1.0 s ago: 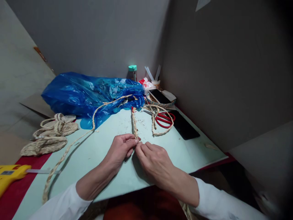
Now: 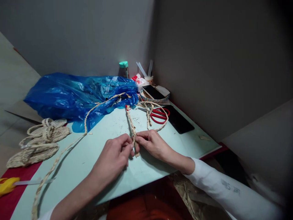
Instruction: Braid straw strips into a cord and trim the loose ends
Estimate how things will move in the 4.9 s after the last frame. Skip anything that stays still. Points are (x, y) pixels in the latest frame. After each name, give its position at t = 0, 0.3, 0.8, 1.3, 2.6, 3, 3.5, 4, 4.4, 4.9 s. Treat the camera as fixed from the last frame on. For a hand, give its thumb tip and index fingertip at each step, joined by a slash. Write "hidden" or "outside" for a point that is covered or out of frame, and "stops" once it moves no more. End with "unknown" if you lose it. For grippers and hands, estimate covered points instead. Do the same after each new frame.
left hand: (135, 144)/(133, 151) (142, 156)/(140, 161) (138, 138)/(138, 140) (137, 143)/(135, 149) (133, 143)/(130, 152) (146, 156)/(145, 150) (140, 136)/(142, 141) (141, 138)/(139, 146) (140, 140)/(135, 148) (140, 141)/(137, 147)
right hand: (136, 139)/(139, 149) (133, 140)/(139, 148) (134, 140)/(136, 148) (142, 153)/(140, 152) (136, 143)/(143, 153) (138, 141)/(144, 151) (137, 142)/(133, 153) (139, 145)/(142, 150) (139, 128)/(142, 133) (127, 123)/(137, 127)

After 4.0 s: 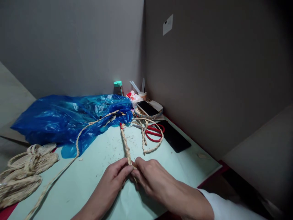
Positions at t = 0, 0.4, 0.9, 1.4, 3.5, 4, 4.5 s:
short straw braid with red tie: (126, 149) (127, 151) (127, 150) (126, 148) (123, 139) (123, 139) (124, 143)
right hand: (133, 171)/(137, 177) (133, 150)/(136, 156) (119, 146)/(131, 148) (116, 134)/(120, 135) (120, 137)/(125, 143) (122, 140)/(130, 144) (124, 138)/(129, 144)

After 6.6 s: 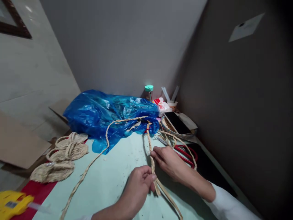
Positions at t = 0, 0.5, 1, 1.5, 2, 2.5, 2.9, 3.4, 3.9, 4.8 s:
short straw braid with red tie: (152, 159) (150, 155) (152, 159) (151, 158) (148, 152) (150, 153) (150, 154) stops
right hand: (151, 152)/(157, 162) (151, 153)/(155, 161) (151, 150)/(153, 153) (146, 132)/(148, 136) (146, 131)/(145, 136) (175, 120)/(171, 121) (150, 113)/(146, 114) (138, 124)/(136, 125) (138, 125)/(137, 123) (167, 106)/(162, 105)

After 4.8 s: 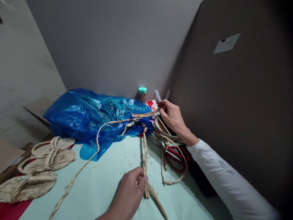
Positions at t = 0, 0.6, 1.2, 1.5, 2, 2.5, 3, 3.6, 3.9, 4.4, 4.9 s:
short straw braid with red tie: (146, 159) (145, 163) (144, 154) (148, 154) (147, 159) (148, 158) (150, 152) (145, 154) (142, 150) (144, 152) (146, 153)
wide straw strip: (146, 114) (149, 145) (141, 166) (144, 169) (149, 175) (152, 180) (151, 175) (173, 166) (166, 178) (160, 183) (156, 165)
left hand: (146, 177)/(142, 185) (150, 174)/(144, 183) (148, 169)/(142, 182) (150, 174)/(143, 186) (148, 173)/(141, 185) (151, 175)/(146, 182) (150, 174)/(144, 184) (148, 168)/(146, 171) (146, 163)/(144, 165) (147, 165)/(145, 170) (148, 167)/(146, 173)
right hand: (162, 109)/(158, 108) (176, 140)/(174, 140) (166, 176)/(160, 176) (153, 174)/(152, 174) (181, 150)/(182, 154) outside/(208, 205) (152, 170)/(152, 171) (170, 156)/(170, 157) (164, 160)/(165, 162) (160, 165)/(161, 167) (160, 171)/(163, 174)

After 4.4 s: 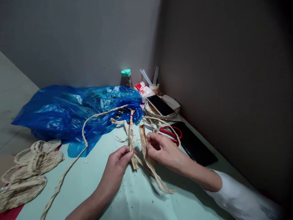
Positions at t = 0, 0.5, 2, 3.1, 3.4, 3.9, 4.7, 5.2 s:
short straw braid with red tie: (131, 138) (133, 138) (131, 139) (129, 142) (127, 146) (133, 139) (134, 146) (134, 149)
wide straw strip: (150, 165) (146, 149) (183, 112) stops
bent pale straw strip: (124, 123) (124, 123) (124, 123) (124, 123) (124, 123) (124, 123) (117, 123) (114, 136)
left hand: (135, 151)/(135, 155) (137, 152)/(136, 158) (136, 153)/(136, 157) (136, 161)/(136, 161) (137, 161)/(138, 162) (139, 159)/(135, 171) (133, 155)/(134, 165) (132, 159)/(131, 169)
right hand: (148, 148)/(149, 150) (149, 154)/(151, 156) (137, 154)/(138, 153) (145, 176)/(139, 174) (134, 179)/(139, 181) (129, 146)/(138, 150) (121, 124)/(123, 121) (117, 131)/(118, 132)

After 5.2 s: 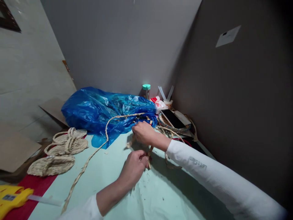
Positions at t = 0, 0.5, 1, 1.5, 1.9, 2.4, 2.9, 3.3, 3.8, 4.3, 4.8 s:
short straw braid with red tie: (151, 150) (153, 144) (151, 142) (147, 136) (150, 137) (151, 136) (153, 136) (153, 134) (144, 138) (145, 138) (150, 138)
bent pale straw strip: (133, 136) (154, 130) (189, 119) (202, 144) stops
left hand: (147, 158)/(147, 166) (150, 156)/(150, 164) (153, 155)/(152, 159) (147, 145)/(142, 142) (147, 149)/(146, 149) (143, 148)/(144, 152) (150, 158)/(155, 156) (154, 159)/(156, 160) (151, 151)/(146, 163) (149, 152)/(145, 161) (150, 150)/(146, 159)
right hand: (136, 132)/(136, 133) (164, 135)/(169, 140) (205, 121)/(200, 120) (145, 149)/(146, 157) (151, 150)/(153, 158) (152, 148)/(153, 160) (153, 148)/(151, 157) (155, 143)/(157, 153) (154, 153)/(154, 156) (151, 164)/(145, 161) (153, 160)/(151, 163)

